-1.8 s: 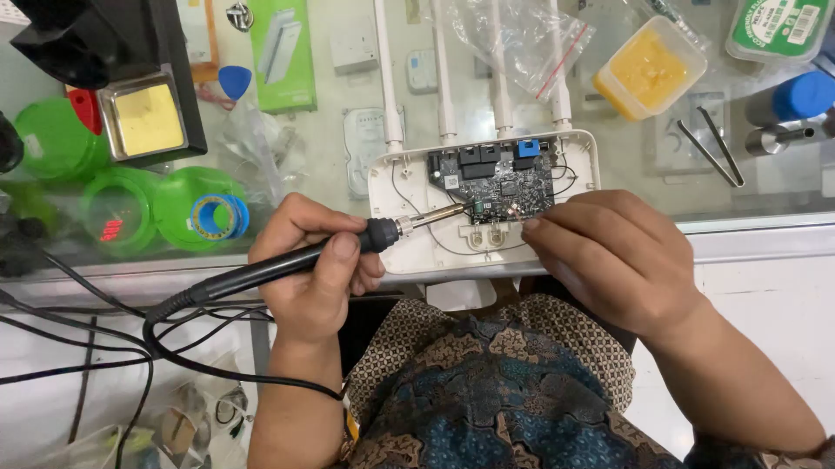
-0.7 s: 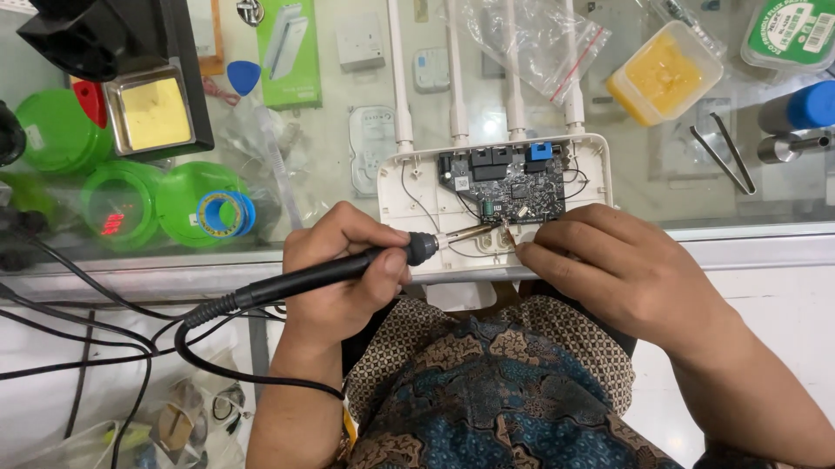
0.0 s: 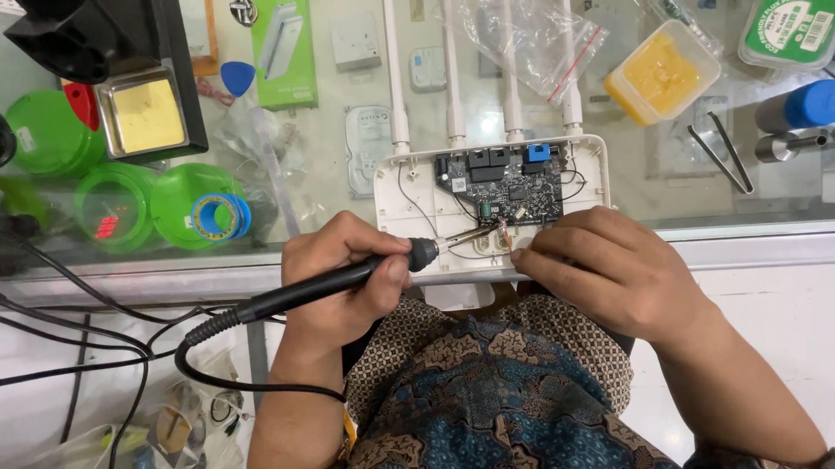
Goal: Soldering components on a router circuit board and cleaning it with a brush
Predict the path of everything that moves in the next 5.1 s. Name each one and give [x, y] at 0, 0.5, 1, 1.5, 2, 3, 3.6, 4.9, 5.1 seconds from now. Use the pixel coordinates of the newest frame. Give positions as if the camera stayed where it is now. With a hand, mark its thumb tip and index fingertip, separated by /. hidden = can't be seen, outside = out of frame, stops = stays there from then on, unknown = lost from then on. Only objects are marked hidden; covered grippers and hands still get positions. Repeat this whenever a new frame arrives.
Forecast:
black soldering iron: [348, 276] [351, 279] [331, 270] [343, 271] [343, 273] [349, 277] [352, 280] [435, 354] [440, 363]
copper desoldering wick on white spool: [510, 242] [510, 242] [576, 269] [563, 282] [563, 280] [518, 243] [518, 243] [577, 287] [579, 289]
left hand: [401, 258]/[399, 249] [404, 259]/[402, 253] [375, 253]/[379, 243] [394, 255]/[394, 243] [394, 257]/[394, 244] [401, 259]/[400, 250] [404, 263]/[402, 251] [489, 288]/[473, 310] [493, 293]/[481, 316]
right hand: [539, 276]/[520, 252] [541, 278]/[520, 256] [552, 257]/[539, 242] [540, 272]/[524, 251] [540, 270]/[529, 249] [536, 269]/[532, 250] [534, 271]/[534, 250] [540, 271]/[537, 252] [543, 269]/[540, 252]

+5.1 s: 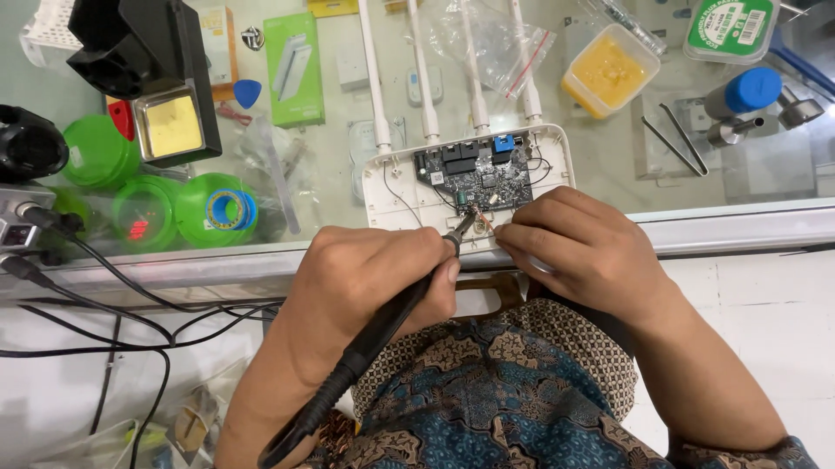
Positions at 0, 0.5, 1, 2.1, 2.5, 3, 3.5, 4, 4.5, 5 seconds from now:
black soldering iron: [395, 313] [419, 338] [423, 344] [316, 275] [345, 282] [356, 260] [363, 104] stops
copper desoldering wick on white spool: [538, 263] [538, 263] [537, 261] [551, 243] [556, 233] [560, 231] [588, 204] stops
left hand: [443, 254]/[431, 273] [464, 284]/[439, 301] [461, 293]/[445, 302] [345, 245]/[359, 243] [381, 256]/[391, 250] [419, 223]/[408, 246] [417, 97]/[393, 150] [408, 92]/[412, 143] [410, 96]/[403, 144] [410, 94]/[400, 145]
right hand: [505, 246]/[503, 231] [503, 246]/[504, 231] [503, 246]/[504, 231] [512, 231]/[510, 219] [516, 216]/[514, 211] [520, 214]/[518, 209] [538, 193]/[539, 194] stops

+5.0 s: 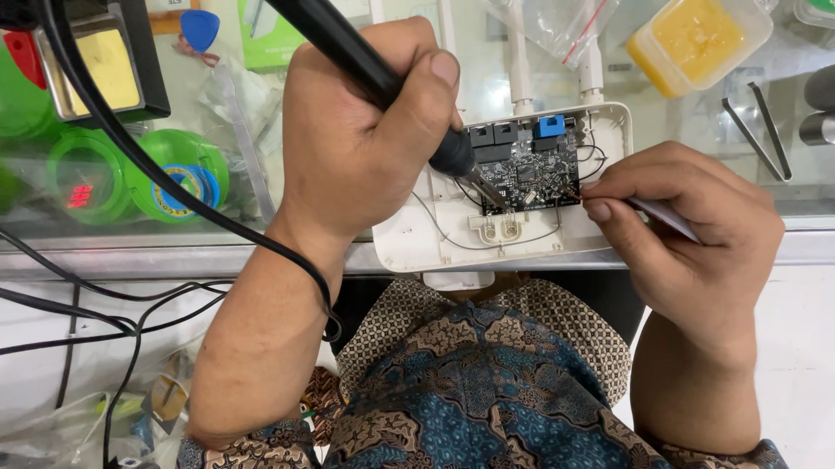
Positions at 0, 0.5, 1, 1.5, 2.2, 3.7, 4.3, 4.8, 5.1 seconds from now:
black soldering iron: [372, 76] [373, 77] [366, 84] [364, 86] [364, 91] [363, 101] [356, 107] [328, 112] [349, 117]
copper desoldering wick on white spool: [660, 216] [657, 214] [653, 214] [654, 214] [657, 214] [658, 214] [656, 197] [654, 193] [653, 190]
left hand: [448, 58]/[422, 130] [445, 60]/[420, 132] [446, 74]/[432, 141] [441, 75]/[417, 140] [443, 78]/[430, 144] [440, 86]/[423, 149] [427, 104]/[389, 159] [389, 139]/[382, 178] [419, 119]/[378, 176]
right hand: [592, 192]/[595, 193] [591, 186]/[595, 190] [586, 187]/[593, 191] [590, 187]/[591, 191] [589, 186]/[594, 190] [587, 186]/[594, 187] [605, 187]/[595, 176] [590, 141]/[601, 152] [592, 174]/[588, 165]

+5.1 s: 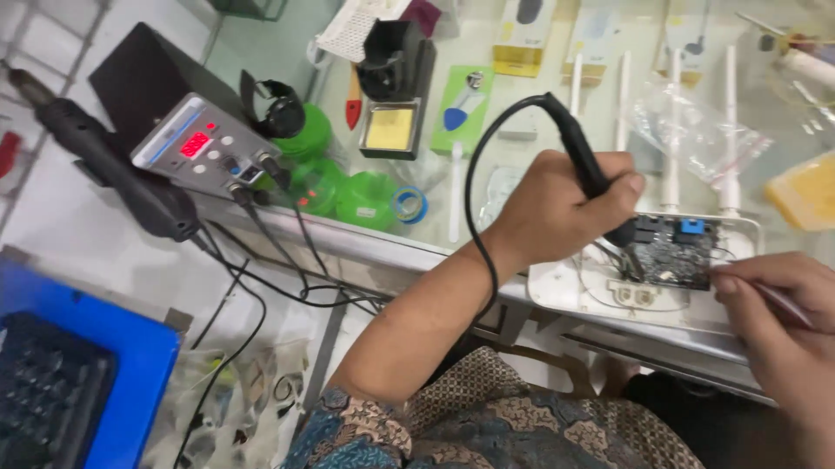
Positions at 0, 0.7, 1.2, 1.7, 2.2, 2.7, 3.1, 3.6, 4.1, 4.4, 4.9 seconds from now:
black soldering iron: [590, 176] [575, 177] [573, 179] [572, 178] [569, 176] [567, 173] [571, 173] [568, 183] stops
copper desoldering wick on white spool: [783, 304] [780, 305] [782, 307] [775, 312] [740, 329] [731, 334] stops
right hand: [723, 278]/[720, 271] [722, 276]/[720, 278] [721, 274]/[721, 280] [715, 288]/[711, 287] [688, 302]/[683, 298] [678, 309]/[672, 303] [676, 309]/[670, 303] [674, 309]/[669, 301] [676, 307]/[672, 302] stops

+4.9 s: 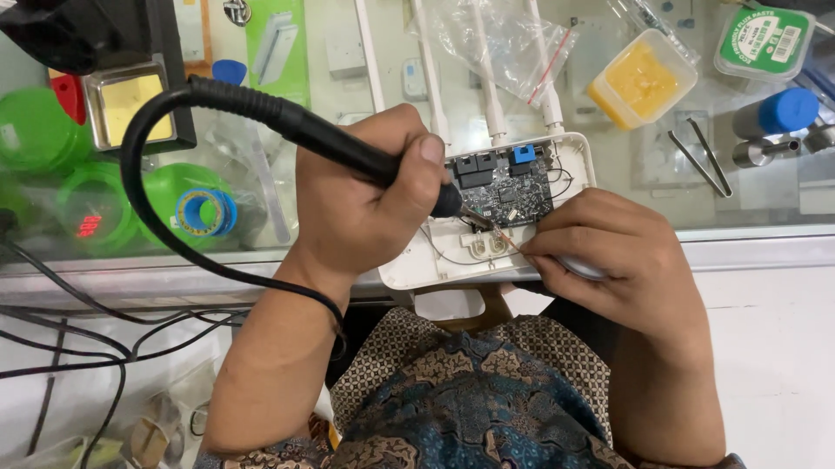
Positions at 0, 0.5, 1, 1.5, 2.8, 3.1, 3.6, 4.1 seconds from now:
black soldering iron: [356, 155] [285, 271] [292, 283] [307, 306] [331, 311] stops
copper desoldering wick on white spool: [581, 267] [601, 251] [587, 273] [556, 268] [496, 252] stops
left hand: [431, 144]/[418, 191] [296, 269]/[306, 211] [321, 270]/[332, 242] [355, 284]/[358, 263] [386, 291]/[387, 270] stops
right hand: [530, 256]/[526, 250] [550, 235]/[547, 232] [533, 265]/[528, 261] [523, 271]/[514, 256] stops

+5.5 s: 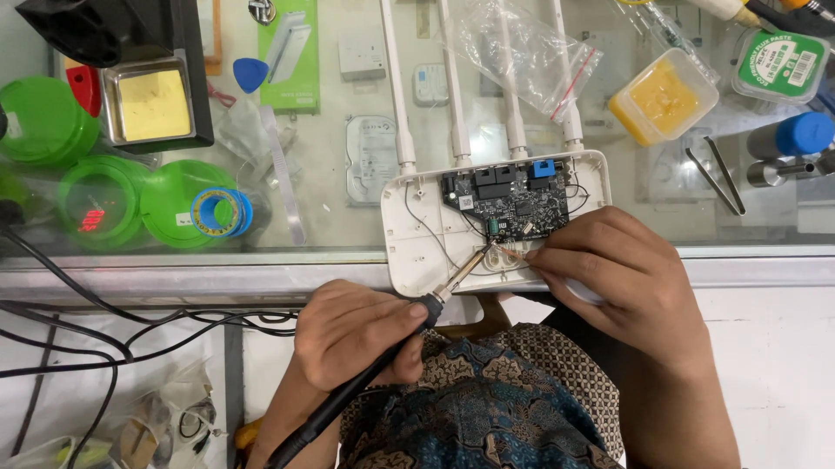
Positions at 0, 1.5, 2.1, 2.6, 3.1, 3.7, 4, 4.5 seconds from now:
copper desoldering wick on white spool: [579, 289] [586, 273] stops
left hand: [420, 339]/[420, 310] [409, 343]/[429, 317] [406, 340]/[429, 318] [414, 335]/[437, 318] [412, 332]/[426, 308] [407, 332]/[425, 303] [406, 330]/[418, 301] [406, 331]/[413, 303]
right hand: [540, 272]/[535, 261] [544, 254]/[550, 247] [549, 252]/[549, 249] [544, 255]/[548, 253] stops

